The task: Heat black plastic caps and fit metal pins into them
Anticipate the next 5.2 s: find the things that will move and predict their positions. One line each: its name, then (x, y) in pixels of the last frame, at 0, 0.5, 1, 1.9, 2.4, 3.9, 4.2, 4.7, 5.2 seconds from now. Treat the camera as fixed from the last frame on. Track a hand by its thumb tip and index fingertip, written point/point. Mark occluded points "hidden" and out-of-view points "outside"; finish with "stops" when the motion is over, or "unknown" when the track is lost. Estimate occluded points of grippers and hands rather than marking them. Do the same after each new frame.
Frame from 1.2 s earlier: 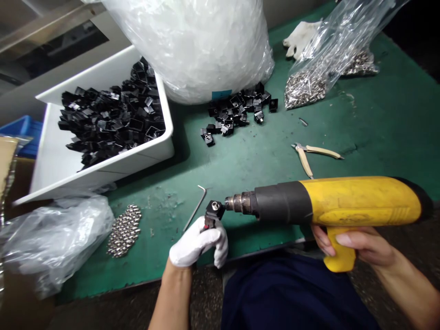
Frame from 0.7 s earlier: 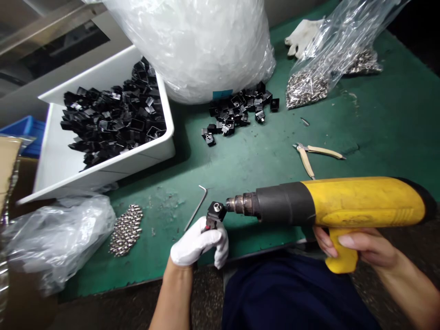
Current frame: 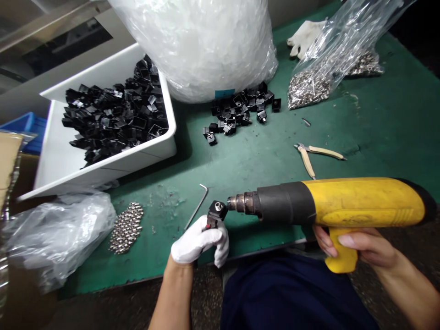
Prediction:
red and black pliers: (211, 225) (211, 226) (212, 225) (201, 234) (200, 234) (203, 236) (204, 227) (217, 220) (215, 218)
black plastic cap: (218, 210) (217, 210) (221, 210) (217, 219) (217, 219) (221, 223) (216, 206) (218, 201) (215, 199)
small silver metal pin: (219, 206) (218, 206) (222, 207) (220, 216) (220, 216) (224, 220) (219, 202) (221, 197) (218, 195)
left hand: (222, 234)/(218, 247) (221, 235)/(218, 247) (224, 235)/(219, 249) (215, 244)/(206, 263) (215, 244)/(206, 264) (216, 247)/(205, 269) (218, 227)/(216, 246) (220, 211)/(218, 224) (220, 208)/(217, 218)

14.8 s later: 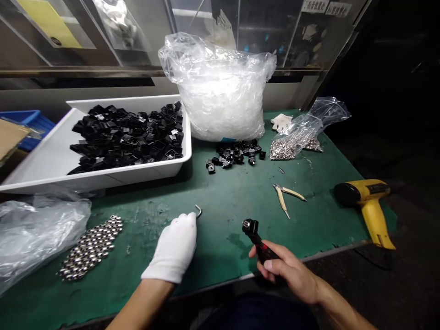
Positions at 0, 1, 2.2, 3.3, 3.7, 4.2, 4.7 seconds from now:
red and black pliers: (262, 249) (262, 246) (260, 251) (267, 256) (265, 260) (261, 260) (265, 260)
black plastic cap: (250, 227) (244, 237) (234, 240) (242, 244) (239, 247) (236, 243) (241, 247)
L-shaped metal hex key: (196, 214) (213, 240) (220, 242) (228, 246) (227, 246) (227, 243) (230, 246)
small silver metal pin: (247, 224) (238, 237) (228, 238) (236, 243) (234, 244) (232, 241) (236, 245)
left hand: (186, 226)/(193, 224) (218, 247)/(225, 251) (222, 250)/(225, 256) (228, 254)/(234, 248) (227, 253)/(231, 261) (227, 249)/(227, 256) (228, 256)/(230, 253)
right hand: (264, 262)/(252, 257) (266, 258)/(258, 243) (268, 269)/(253, 254) (275, 272)/(265, 267) (273, 274)/(267, 283) (269, 272)/(263, 284) (274, 274)/(270, 284)

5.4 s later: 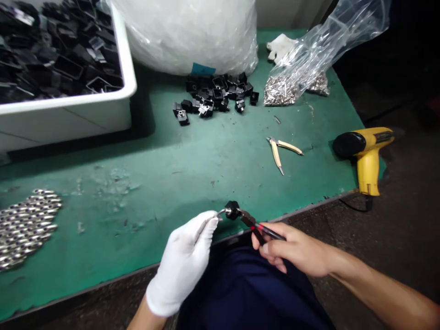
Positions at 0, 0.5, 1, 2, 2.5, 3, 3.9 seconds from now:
red and black pliers: (256, 228) (256, 228) (251, 226) (242, 225) (238, 224) (235, 223) (227, 223)
black plastic cap: (232, 210) (238, 209) (237, 206) (232, 202) (230, 201) (228, 200) (220, 198)
L-shaped metal hex key: (212, 217) (220, 215) (219, 211) (215, 206) (214, 205) (212, 204) (205, 204)
small silver metal pin: (228, 210) (235, 208) (232, 206) (228, 202) (226, 200) (224, 199) (216, 198)
left hand: (215, 225)/(219, 218) (222, 220)/(226, 215) (219, 216)/(224, 213) (216, 212)/(221, 211) (213, 210)/(220, 210) (212, 211)/(219, 209) (206, 214)/(214, 214)
right hand: (265, 252)/(257, 250) (261, 256)/(255, 252) (254, 255)/(247, 249) (241, 257)/(236, 247) (236, 259)/(231, 246) (232, 256)/(227, 245) (224, 254)/(219, 245)

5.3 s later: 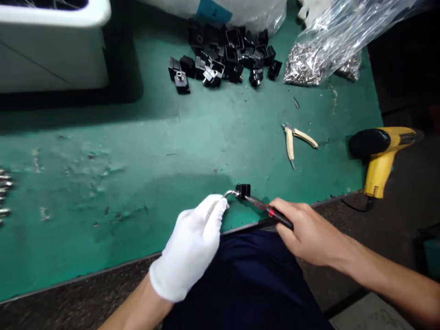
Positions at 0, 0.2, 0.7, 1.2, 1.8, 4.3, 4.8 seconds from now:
red and black pliers: (269, 211) (270, 203) (260, 208) (262, 211) (265, 224) (177, 141) (191, 162)
black plastic cap: (243, 192) (243, 186) (236, 183) (237, 188) (238, 198) hidden hidden
L-shaped metal hex key: (224, 195) (225, 190) (214, 189) (213, 197) (213, 205) hidden outside
small silver metal pin: (236, 193) (236, 188) (227, 186) (228, 192) (225, 203) hidden outside
left hand: (222, 206)/(228, 213) (224, 197)/(226, 211) (213, 198)/(219, 211) (216, 205)/(221, 219) (214, 213)/(217, 230) unknown
right hand: (282, 225)/(277, 226) (283, 218)/(281, 219) (270, 223)/(262, 219) (274, 228)/(264, 221) (272, 244)/(260, 243) (186, 157)/(176, 130) (200, 175)/(191, 150)

